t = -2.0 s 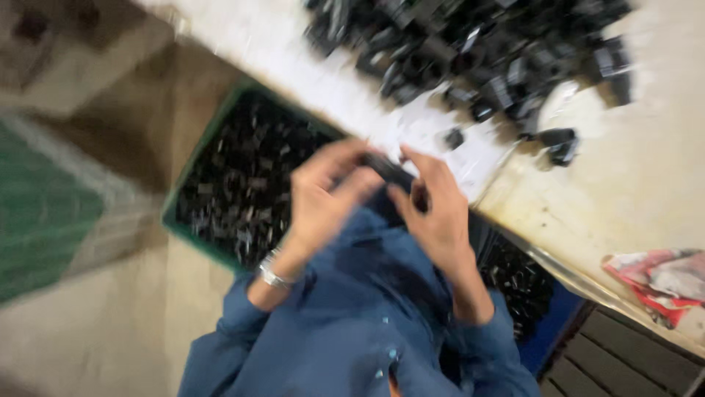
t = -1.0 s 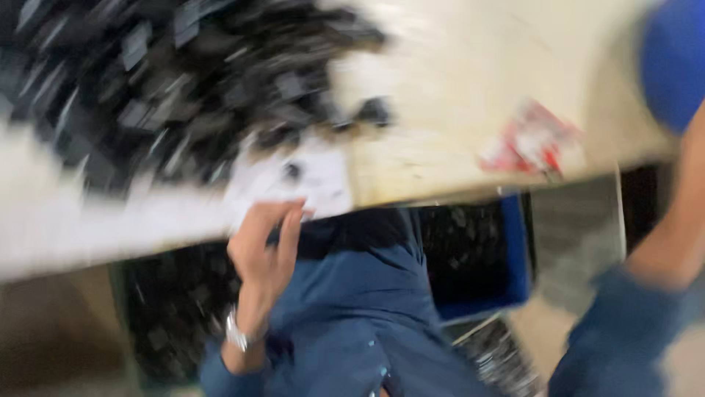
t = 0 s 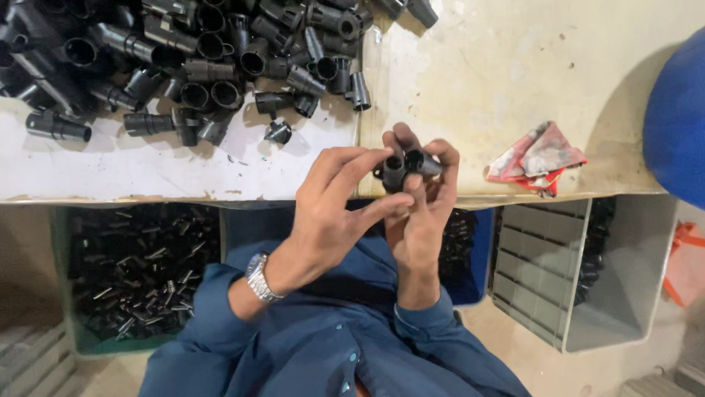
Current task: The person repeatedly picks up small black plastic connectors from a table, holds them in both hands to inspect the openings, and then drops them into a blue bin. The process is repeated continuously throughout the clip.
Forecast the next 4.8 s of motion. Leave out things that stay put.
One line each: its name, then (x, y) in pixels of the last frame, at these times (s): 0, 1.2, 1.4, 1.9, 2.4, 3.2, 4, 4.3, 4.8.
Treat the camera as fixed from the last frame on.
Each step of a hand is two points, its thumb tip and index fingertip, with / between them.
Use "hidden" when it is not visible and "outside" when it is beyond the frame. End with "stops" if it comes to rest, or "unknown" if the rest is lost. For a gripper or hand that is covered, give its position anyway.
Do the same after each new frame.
black plastic connector: (422, 164) (360, 188) (357, 189) (350, 203) (355, 212) (337, 209) (308, 211) (304, 202) hidden
black plastic connector: (392, 171) (325, 174) (317, 178) (317, 194) (300, 207) (303, 188) (289, 192) (296, 182) hidden
left hand: (403, 201)/(382, 151) (323, 192)/(329, 152) (308, 196)/(322, 151) (304, 218)/(331, 160) (261, 204)/(314, 160) (267, 168)/(317, 180) (258, 158)/(303, 198) (283, 161)/(308, 188) (93, 259)/(54, 249)
right hand: (414, 177)/(430, 144) (356, 207)/(356, 169) (354, 210)/(355, 172) (333, 222)/(354, 184) (345, 228)/(352, 193) (320, 227)/(335, 192) (296, 230)/(312, 200) (290, 226)/(306, 197) (394, 120)/(376, 96)

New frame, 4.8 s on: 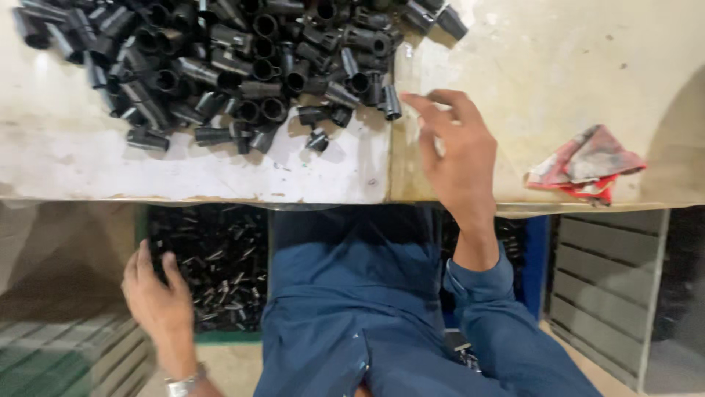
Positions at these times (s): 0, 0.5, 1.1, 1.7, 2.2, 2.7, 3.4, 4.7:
black plastic connector: (391, 101) (397, 135) (406, 174) (391, 194) (392, 193) (393, 191) hidden hidden
black plastic connector: hidden hidden (369, 167) (366, 186) (365, 190) (368, 187) (225, 253) hidden
black plastic connector: hidden hidden (348, 116) (348, 116) (348, 116) (348, 116) (348, 116) (383, 164)
black plastic connector: (274, 109) (274, 109) (274, 109) (274, 109) (274, 109) (274, 109) (274, 109) (348, 174)
left hand: (168, 250)/(141, 240) (361, 119)/(343, 75) (359, 176)/(352, 147) (370, 206)/(365, 169) (367, 207)/(364, 173) (375, 209)/(369, 173) (239, 265)/(227, 229) (359, 191)/(348, 148)
right hand: (427, 125)/(409, 103) (406, 152)/(411, 130) (395, 190)/(412, 152) (380, 209)/(388, 172) (390, 208)/(395, 176) (386, 208)/(400, 176) (350, 158)/(337, 122) (397, 179)/(379, 154)

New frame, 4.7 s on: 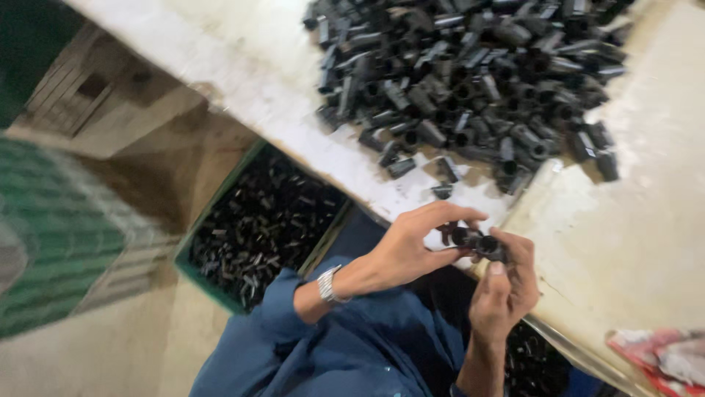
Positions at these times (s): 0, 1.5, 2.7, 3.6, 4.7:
black plastic connector: (463, 236) (453, 245) (373, 223) (447, 245) (534, 329)
left hand: (463, 254)/(479, 217) (448, 259)/(463, 232) (361, 232)/(370, 204) (443, 258)/(440, 225) (449, 232)/(457, 219)
right hand: (495, 266)/(494, 237) (483, 275)/(493, 248) (399, 244)/(410, 217) (448, 266)/(465, 248) (532, 342)/(550, 326)

